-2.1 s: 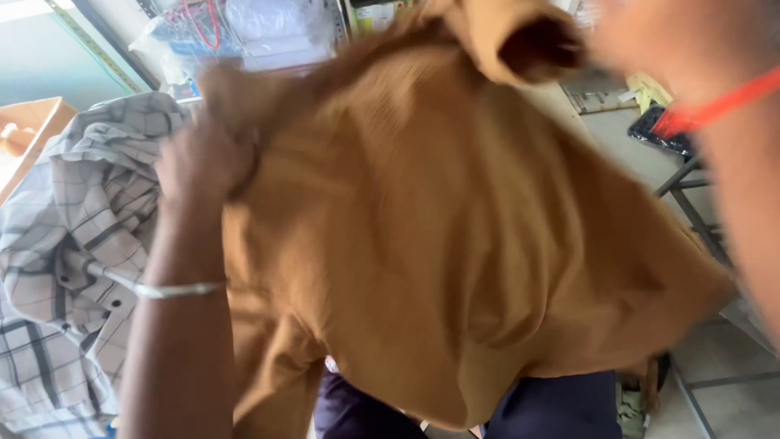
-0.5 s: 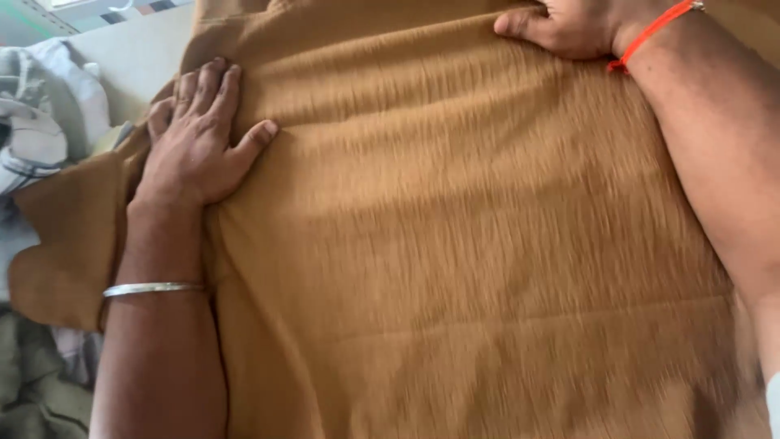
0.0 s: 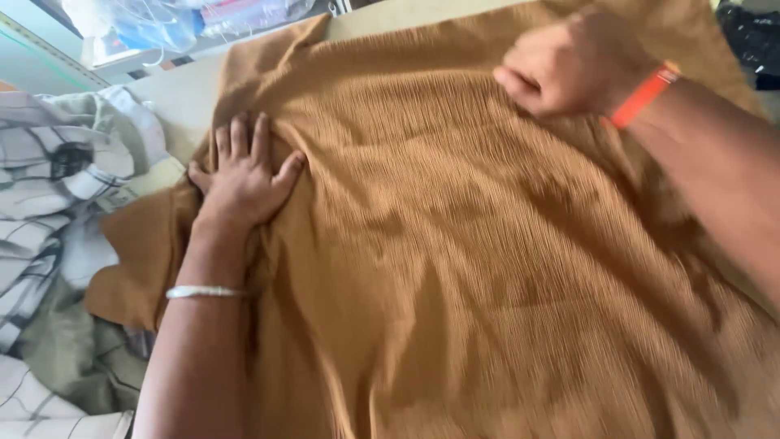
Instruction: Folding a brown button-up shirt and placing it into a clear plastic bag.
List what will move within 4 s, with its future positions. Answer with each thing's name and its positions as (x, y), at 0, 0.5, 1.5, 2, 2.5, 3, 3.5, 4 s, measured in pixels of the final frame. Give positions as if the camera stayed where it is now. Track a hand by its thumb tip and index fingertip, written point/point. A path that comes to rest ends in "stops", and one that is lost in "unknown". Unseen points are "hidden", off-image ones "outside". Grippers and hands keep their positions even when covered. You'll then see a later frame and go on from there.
brown button-up shirt: (463, 232) (492, 234) (469, 235) (473, 198) (483, 217) (495, 235) (489, 249) (475, 206)
left hand: (301, 157)/(258, 111) (278, 178)/(254, 137) outside/(188, 436) outside/(268, 418) outside outside outside (137, 299)/(169, 303)
right hand: (514, 69)/(542, 80) (641, 79)/(665, 23) unknown

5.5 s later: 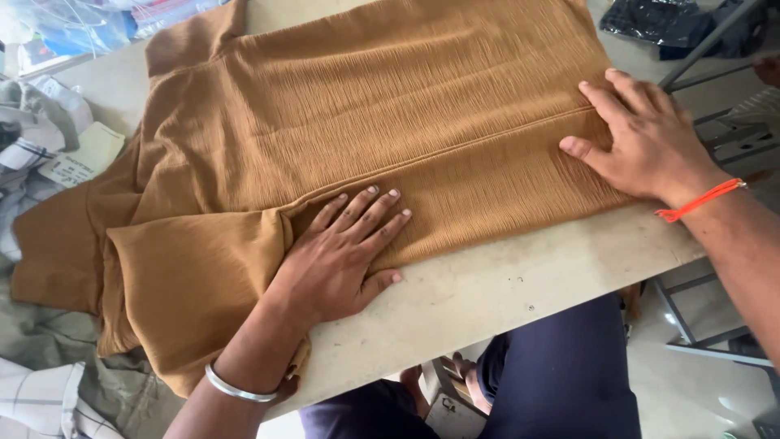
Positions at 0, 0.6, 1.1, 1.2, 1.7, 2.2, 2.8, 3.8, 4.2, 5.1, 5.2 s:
brown button-up shirt: (378, 152) (379, 152) (387, 137) (386, 133) (390, 168) (409, 175) (420, 172) (373, 161) (361, 176) (341, 166) (351, 164)
left hand: (404, 273)/(405, 208) (404, 305)/(413, 229) (426, 221)/(420, 157) (426, 221)/(420, 156) (277, 369)/(230, 251) (247, 398)/(255, 356) (307, 348)/(302, 279) (204, 238)/(198, 218) (195, 230)/(177, 211) (247, 251)/(229, 201) (281, 254)/(249, 188)
right hand: (566, 148)/(591, 85) (588, 186)/(623, 119) (563, 196)/(583, 132) (563, 202)/(583, 139) (556, 204)/(575, 146) (568, 196)/(580, 137) (575, 190)/(589, 132) (358, 284)/(371, 276) (369, 130)/(375, 92) (349, 222)/(329, 144) (345, 250)/(332, 182)

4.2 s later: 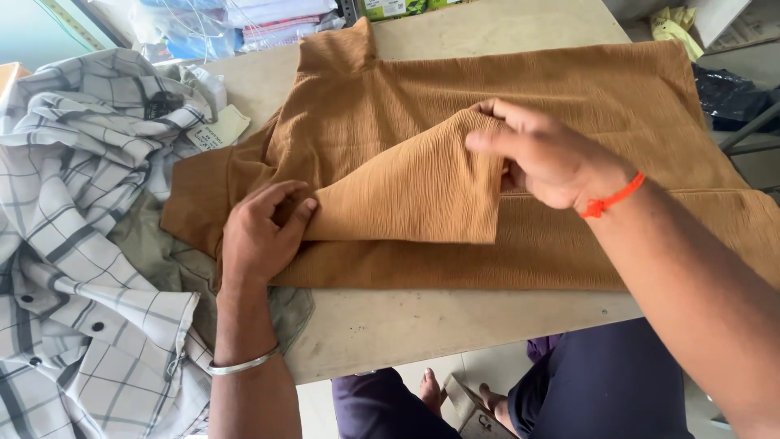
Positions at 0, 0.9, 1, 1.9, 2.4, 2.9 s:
brown button-up shirt: (457, 177) (440, 166) (445, 167) (450, 165) stops
left hand: (312, 200)/(300, 182) (347, 225)/(344, 181) (375, 233)/(362, 173) (427, 192)/(411, 149) (425, 178)/(411, 134) (441, 200)/(422, 150)
right hand: (476, 138)/(476, 111) (436, 216)/(435, 147) (424, 241)/(421, 183) (460, 180)/(465, 137) (469, 163)/(470, 139) (440, 191)/(443, 151)

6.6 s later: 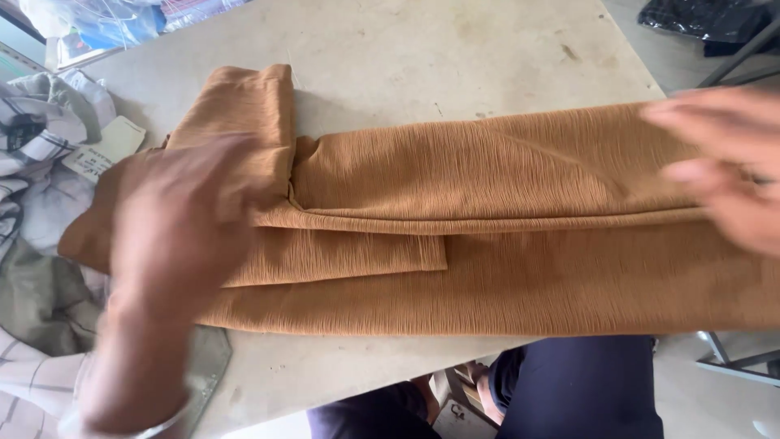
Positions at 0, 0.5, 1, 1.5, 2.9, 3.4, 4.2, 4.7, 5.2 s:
brown button-up shirt: (414, 226) (400, 230) (406, 222) (412, 237) (408, 242) (375, 224) (371, 226) (361, 230) (348, 233)
left hand: (252, 183)/(250, 146) (330, 224)/(295, 172) (245, 148)/(224, 145) (156, 305)/(88, 294) (254, 200)/(267, 173) (273, 175)/(257, 133) (187, 147)/(192, 157) (136, 132)/(154, 121) (199, 150)/(201, 149)
right hand: (628, 174)/(611, 118) (584, 195)/(609, 126) (581, 188)/(607, 124) (581, 189)/(608, 126) (338, 192)/(323, 132) (410, 126)/(386, 137) (341, 207)/(379, 79) (204, 230)/(215, 100) (328, 269)/(340, 165)

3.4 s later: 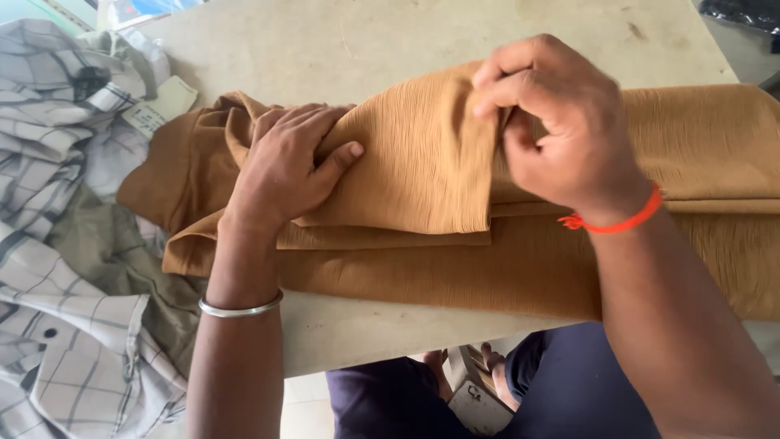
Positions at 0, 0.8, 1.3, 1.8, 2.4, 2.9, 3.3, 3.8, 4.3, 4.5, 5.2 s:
brown button-up shirt: (457, 201) (447, 203) (447, 205) (430, 207) (437, 201) (444, 199) (446, 193) (455, 204) (469, 201) (502, 172) (507, 162)
left hand: (361, 143)/(347, 101) (283, 108)/(285, 118) (247, 88)/(261, 79) (293, 112)/(295, 112) (374, 134)/(359, 125) (358, 139)/(334, 99) (356, 142)/(326, 99) (317, 142)/(302, 72) (243, 102)/(146, 58) (224, 106)/(133, 62) (309, 124)/(243, 50)
right hand: (517, 104)/(496, 112) (425, 181)/(478, 55) (321, 186)/(336, 61) (419, 238)/(440, 137) (469, 246)/(507, 163) (387, 220)/(396, 156) (392, 216)/(403, 147) (346, 241)/(318, 173) (358, 210)/(347, 151) (389, 151)/(399, 90) (394, 92)/(428, 10)

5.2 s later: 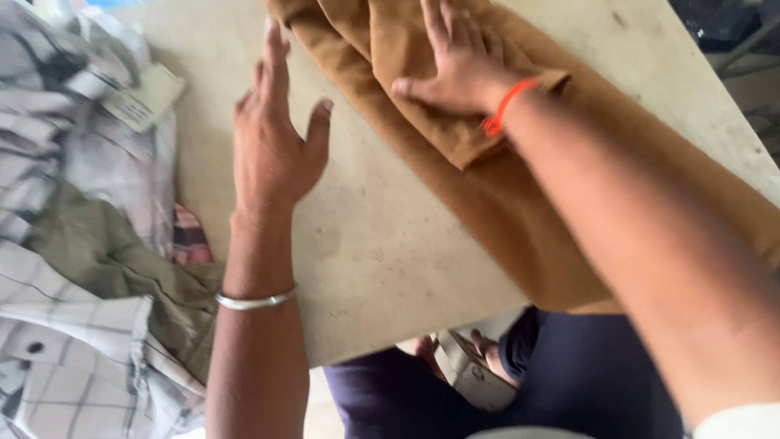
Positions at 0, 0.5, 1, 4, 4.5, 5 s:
brown button-up shirt: (518, 140) (513, 153) (533, 140) (464, 230) (480, 235) (503, 243)
left hand: (326, 107)/(264, 23) (328, 126)/(310, 53) (513, 354)/(517, 345) unknown
right hand: (405, 75)/outside (618, 236)/(629, 159) outside outside unknown

